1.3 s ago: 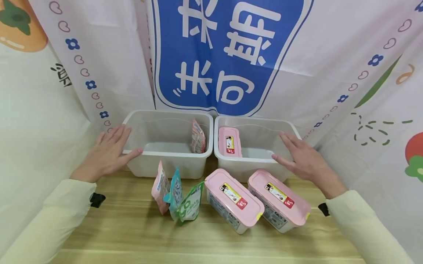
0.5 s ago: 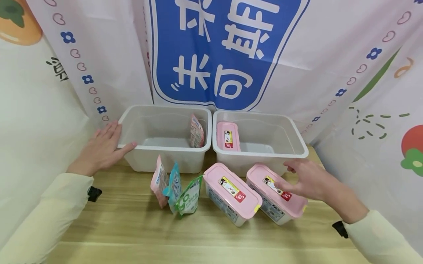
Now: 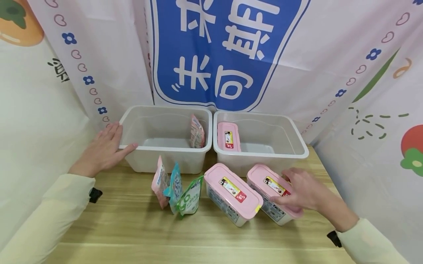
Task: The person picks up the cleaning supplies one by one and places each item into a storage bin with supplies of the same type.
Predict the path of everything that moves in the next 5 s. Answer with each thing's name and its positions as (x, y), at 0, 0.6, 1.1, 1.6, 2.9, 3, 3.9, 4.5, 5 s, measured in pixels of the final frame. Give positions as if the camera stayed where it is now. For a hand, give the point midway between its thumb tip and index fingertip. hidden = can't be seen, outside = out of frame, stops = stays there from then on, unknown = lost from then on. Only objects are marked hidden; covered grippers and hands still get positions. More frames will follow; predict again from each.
white detergent box with pink lid: (276, 194) (276, 194) (276, 195) (282, 196) (288, 182) (288, 180) (293, 155) (285, 135) (276, 121)
right hand: (271, 191) (268, 189) (269, 188) (274, 190) (279, 172) (279, 170) (283, 144) (276, 126) (267, 110)

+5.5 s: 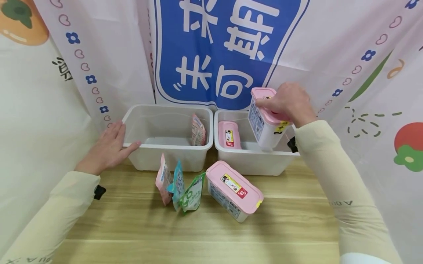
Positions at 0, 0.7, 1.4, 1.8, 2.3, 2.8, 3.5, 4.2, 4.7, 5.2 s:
white detergent box with pink lid: (268, 118) (260, 124) (256, 130) (255, 132) (253, 134) stops
right hand: (259, 105) (254, 112) (249, 124) (248, 129) (246, 128) (246, 131) (246, 136) stops

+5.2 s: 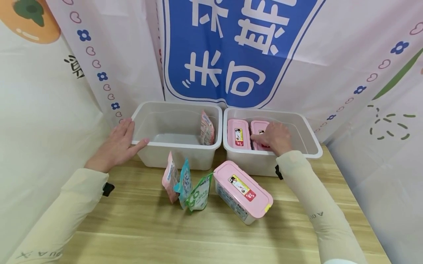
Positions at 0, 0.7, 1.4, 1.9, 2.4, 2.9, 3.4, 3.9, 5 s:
right hand: (254, 137) (252, 138) (245, 145) (240, 156) (239, 170) (237, 176) (236, 186) (234, 190) (233, 190)

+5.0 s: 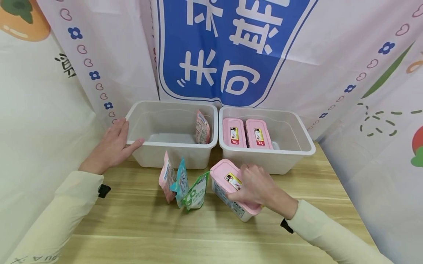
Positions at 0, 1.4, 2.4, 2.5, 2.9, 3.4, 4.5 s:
white detergent box with pink lid: (237, 190) (256, 192) (267, 176) (268, 173) (271, 153) (279, 137) (297, 118)
right hand: (230, 188) (248, 189) (257, 171) (258, 167) (260, 148) (267, 128) (286, 107)

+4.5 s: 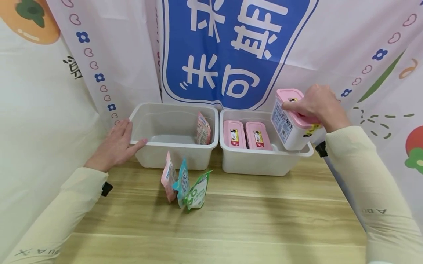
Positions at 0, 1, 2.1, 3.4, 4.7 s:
white detergent box with pink lid: (295, 120) (286, 129) (281, 136) stops
right hand: (284, 110) (277, 123) (272, 133) (269, 136) (273, 142)

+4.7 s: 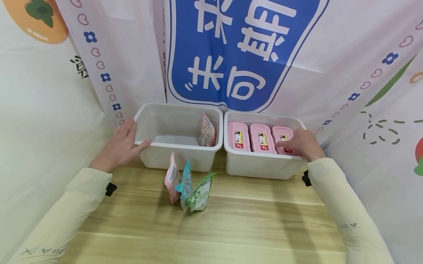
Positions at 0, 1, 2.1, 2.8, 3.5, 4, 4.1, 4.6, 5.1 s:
left hand: (137, 130) (138, 131) (139, 128) (146, 134) (154, 157) (161, 168) (162, 170) (166, 176) (167, 178)
right hand: (278, 145) (292, 138) stops

